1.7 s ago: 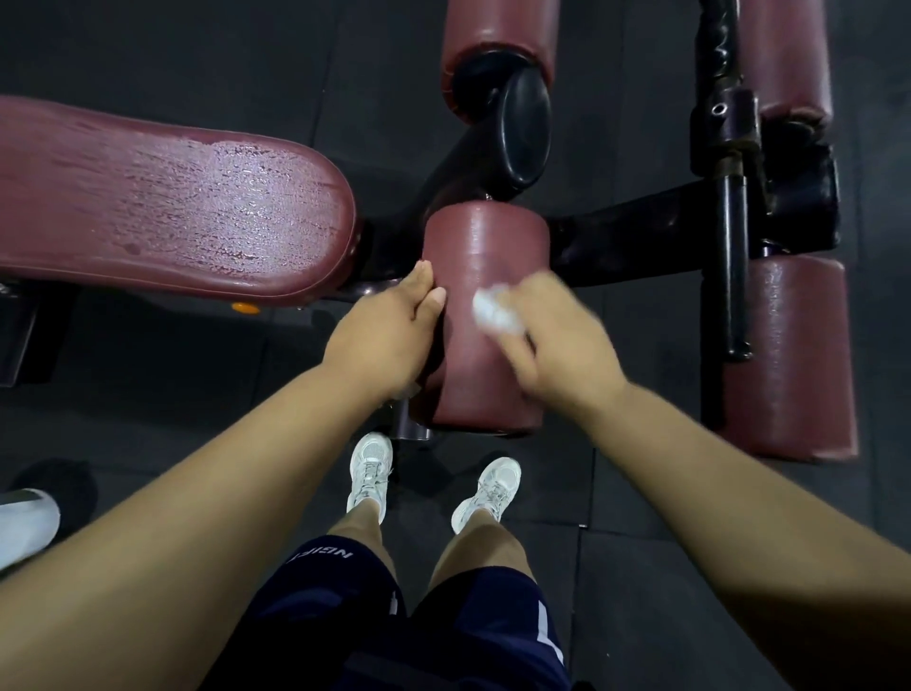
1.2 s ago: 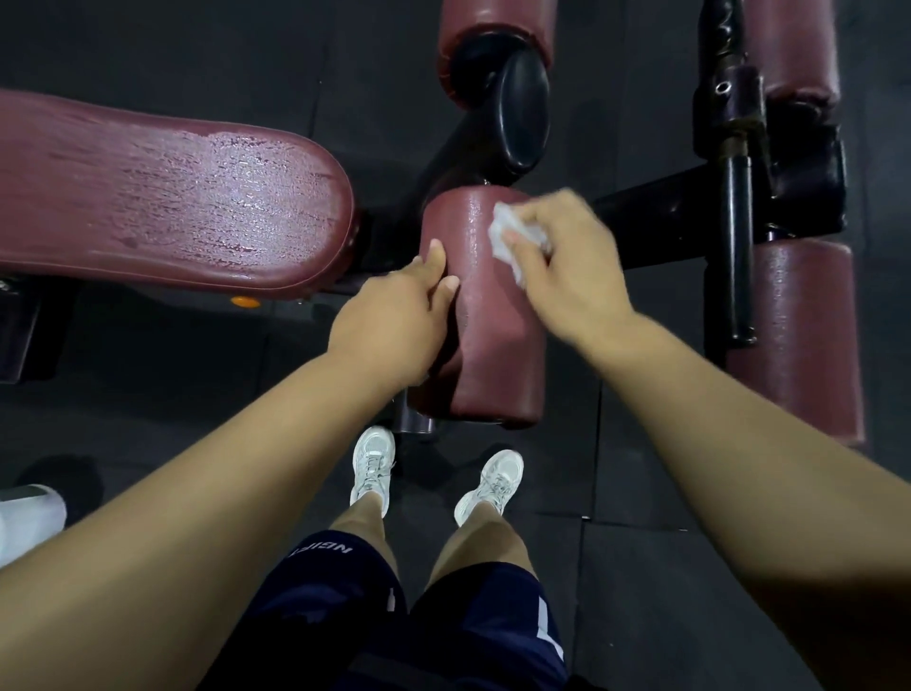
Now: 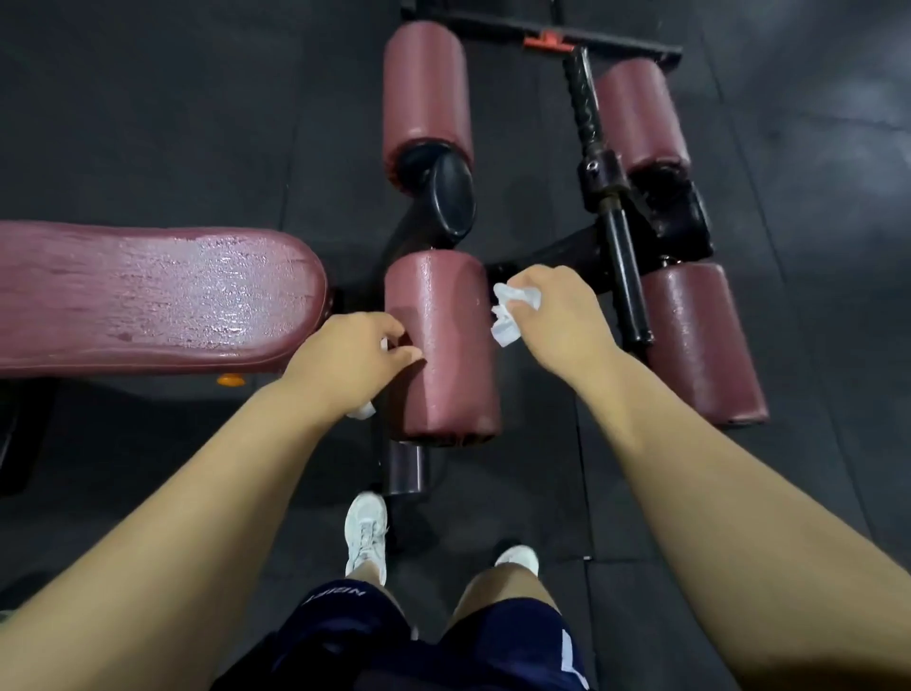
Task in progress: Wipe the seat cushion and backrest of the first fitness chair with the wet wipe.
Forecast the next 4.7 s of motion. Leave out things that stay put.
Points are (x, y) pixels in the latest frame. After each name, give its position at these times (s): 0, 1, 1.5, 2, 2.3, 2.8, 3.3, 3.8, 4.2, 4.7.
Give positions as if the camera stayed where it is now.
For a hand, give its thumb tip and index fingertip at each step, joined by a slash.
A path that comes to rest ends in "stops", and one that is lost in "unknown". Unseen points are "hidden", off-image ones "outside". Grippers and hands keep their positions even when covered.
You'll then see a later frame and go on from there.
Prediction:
small crumpled white wet wipe: (510, 311) (847, 411) (784, 290) (745, 277) (756, 321) (736, 268) (733, 278) (731, 302) (763, 386) (762, 388)
white wet wipe: (363, 410) (690, 487) hidden hidden hidden (699, 459) hidden hidden hidden hidden
maroon padded leg roller: (703, 342) (703, 342) (709, 345) (717, 342) (726, 342) (709, 346) (689, 348) (689, 347) (706, 342) (702, 342)
left hand: (422, 345)/(411, 335) (749, 420)/(706, 385) (744, 335)/(677, 292) (744, 338)/(683, 306) (762, 373)/(700, 337) (709, 371)/(661, 344) (674, 367)/(647, 361) (664, 365)/(648, 353) (699, 352)/(659, 328) (693, 354)/(653, 327)
right hand: (526, 307)/(518, 300) (843, 408)/(842, 412) (792, 289)/(776, 284) (747, 277)/(731, 289) (754, 320)/(754, 332) (728, 267)/(732, 284) (725, 285)/(731, 301) (736, 314)/(726, 317) (764, 388)/(757, 377) (762, 387)/(751, 380)

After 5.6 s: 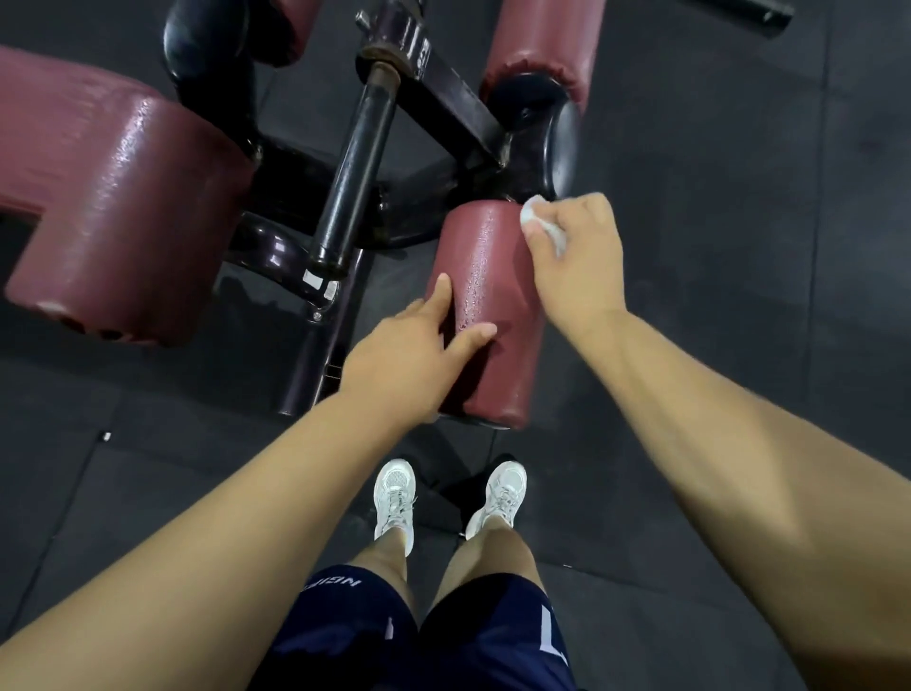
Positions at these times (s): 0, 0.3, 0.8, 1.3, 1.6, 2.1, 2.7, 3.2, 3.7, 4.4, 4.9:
small crumpled white wet wipe: (539, 221) (498, 344) (498, 370) (509, 381) (556, 228) (547, 227) (630, 291) (794, 149) outside outside outside
white wet wipe: hidden (392, 417) (393, 418) (384, 421) (412, 423) (406, 418) (530, 348) (646, 283) outside outside (677, 52)
left hand: (488, 320)/(447, 264) (451, 316)/(429, 273) (447, 319)/(427, 276) (460, 335)/(422, 275) (483, 346)/(427, 277) (473, 337)/(438, 277) (524, 294)/(492, 273) (661, 194)/(640, 200) outside outside (663, 39)/(660, 35)
right hand: (533, 215)/(524, 222) (500, 342)/(489, 333) (499, 369)/(490, 361) (505, 383)/(500, 374) (549, 214)/(557, 260) (543, 224)/(540, 260) (626, 294)/(614, 302) (798, 140)/(780, 153) outside outside outside

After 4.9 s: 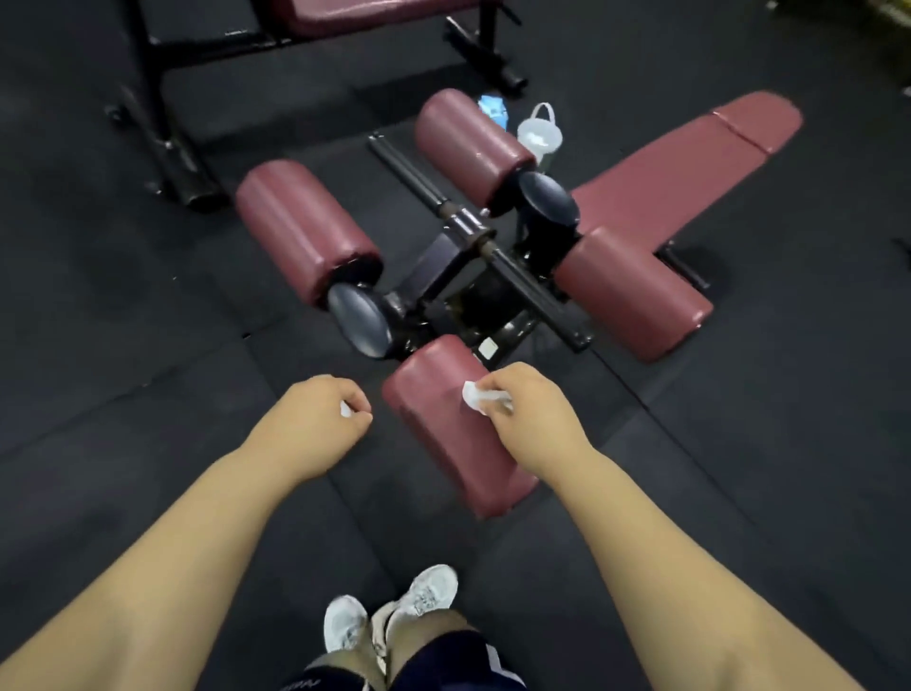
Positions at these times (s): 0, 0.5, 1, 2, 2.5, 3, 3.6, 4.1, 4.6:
small crumpled white wet wipe: (481, 396) (495, 381) (521, 373) (456, 362) (433, 374) (412, 357) (449, 379) (459, 386) (459, 371)
white wet wipe: (346, 409) (404, 455) (423, 472) (460, 503) hidden hidden hidden hidden hidden
left hand: (367, 412)/(373, 417) (432, 440)/(404, 412) (496, 404)/(402, 413) (464, 433)/(438, 426) (452, 443)/(426, 426) (446, 451)/(428, 425) (441, 444)/(419, 442) (434, 451)/(412, 428) (437, 435)/(411, 424)
right hand: (492, 393)/(476, 386) (508, 388)/(493, 380) (533, 374)/(516, 370) (465, 356)/(451, 357) (452, 380)/(434, 381) (429, 358)/(419, 369) (464, 377)/(455, 385) (477, 382)/(464, 388) (471, 368)/(470, 376)

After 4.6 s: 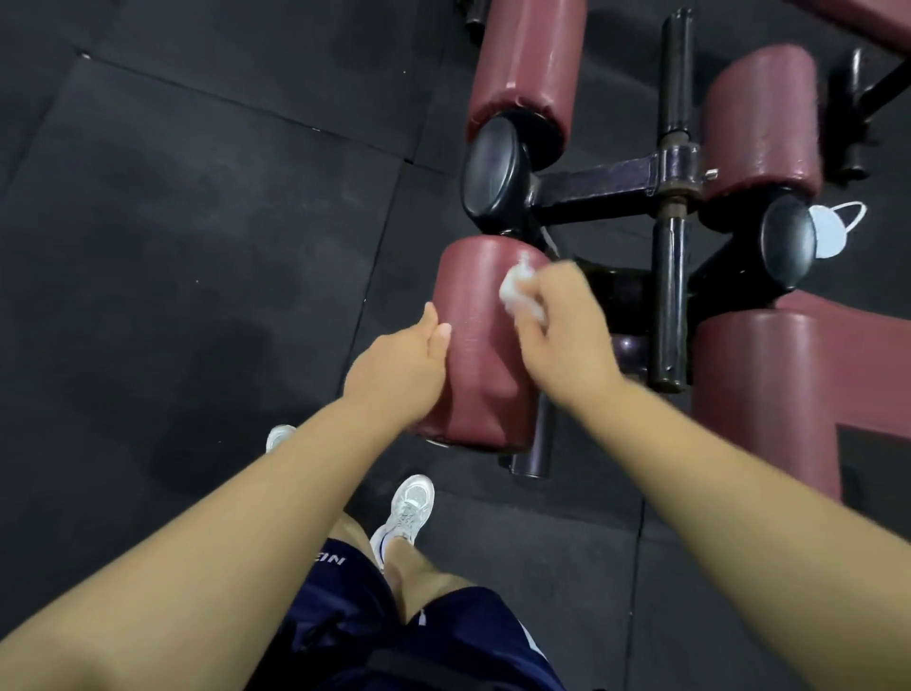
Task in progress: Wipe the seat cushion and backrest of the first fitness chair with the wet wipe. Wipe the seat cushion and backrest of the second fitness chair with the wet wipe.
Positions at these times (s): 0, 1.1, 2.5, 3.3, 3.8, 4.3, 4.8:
small crumpled white wet wipe: (520, 289) (515, 356) (545, 254) (538, 314) (521, 406) (365, 118) outside
white wet wipe: hidden hidden (438, 353) (412, 383) (353, 389) (153, 53) outside
left hand: (443, 321)/(435, 297) (477, 356)/(431, 302) (506, 364)/(432, 295) (472, 352)/(430, 297) (429, 335)/(411, 315) (148, 70)/(188, 24) outside
right hand: (533, 298)/(524, 304) (527, 371)/(517, 368) (549, 270)/(542, 268) (554, 333)/(547, 341) (535, 398)/(539, 407) (368, 95)/(377, 97) outside

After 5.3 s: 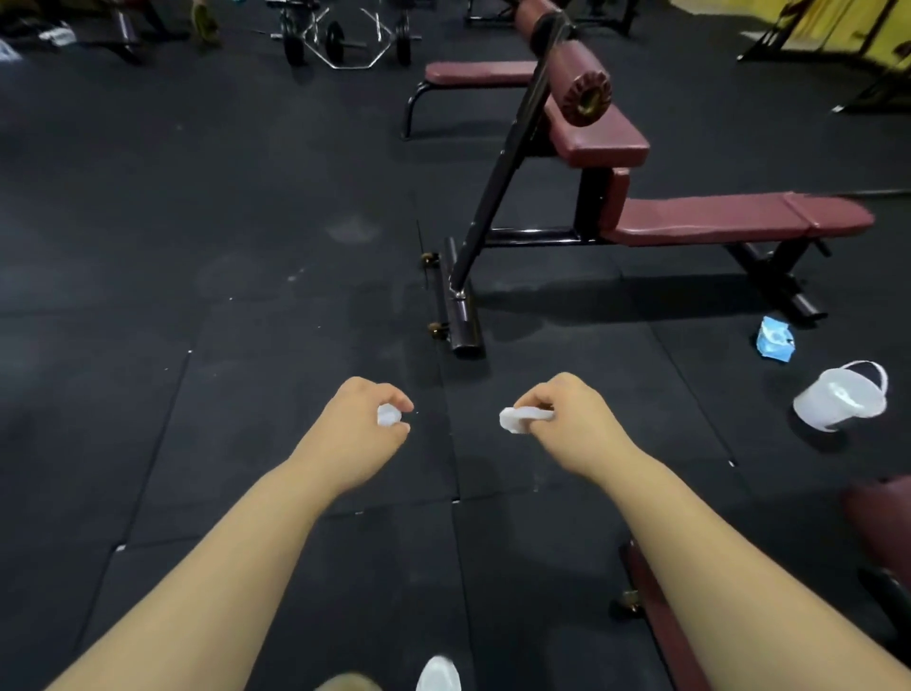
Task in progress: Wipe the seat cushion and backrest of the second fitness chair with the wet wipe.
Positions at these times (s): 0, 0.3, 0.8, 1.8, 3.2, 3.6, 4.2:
small crumpled white wet wipe: (521, 419) (515, 314) (583, 194) (776, 141) hidden hidden hidden
white wet wipe: (389, 415) (488, 299) (571, 199) (819, 136) outside (899, 109) (880, 143)
left hand: (405, 415)/(417, 406) (523, 333)/(514, 295) (587, 199)/(582, 198) (792, 147)/(780, 149) outside (893, 104)/(887, 106) (879, 138)/(875, 137)
right hand: (529, 424)/(519, 436) (522, 318)/(527, 310) (604, 208)/(602, 206) (810, 142)/(825, 130) outside (902, 110)/(901, 110) (881, 146)/(880, 145)

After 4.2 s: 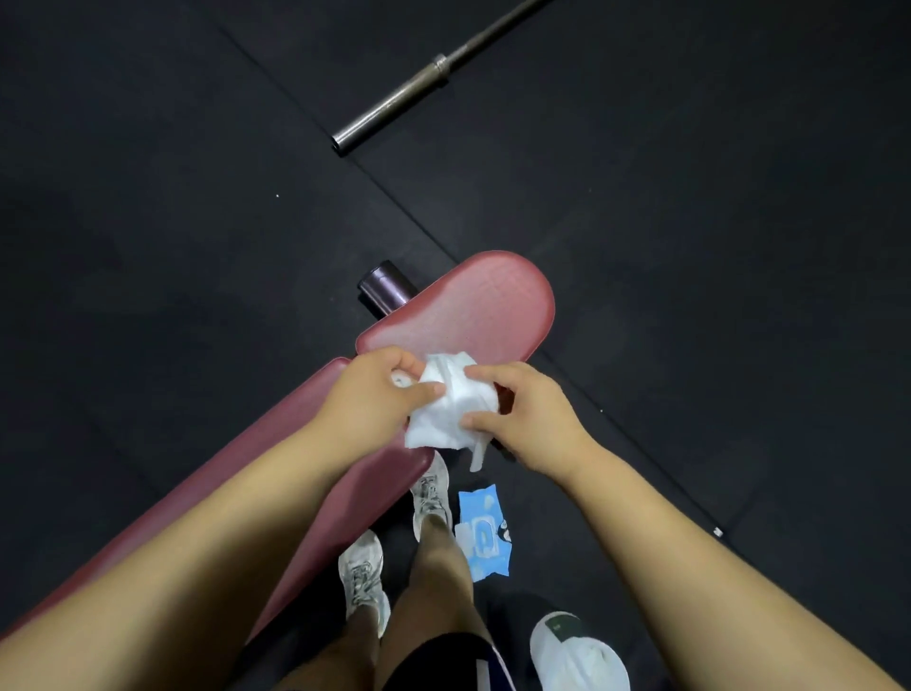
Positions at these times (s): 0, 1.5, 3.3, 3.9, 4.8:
white wet wipe: (451, 403) (441, 282) (442, 395) (475, 331) (406, 312)
left hand: (442, 382)/(430, 377) (409, 317)/(421, 299) (423, 347)/(438, 321) (369, 381)/(379, 346) (326, 386)/(335, 348)
right hand: (459, 416)/(461, 368) (452, 294)/(443, 291) (451, 396)/(443, 400) (477, 332)/(478, 313) (412, 311)/(407, 298)

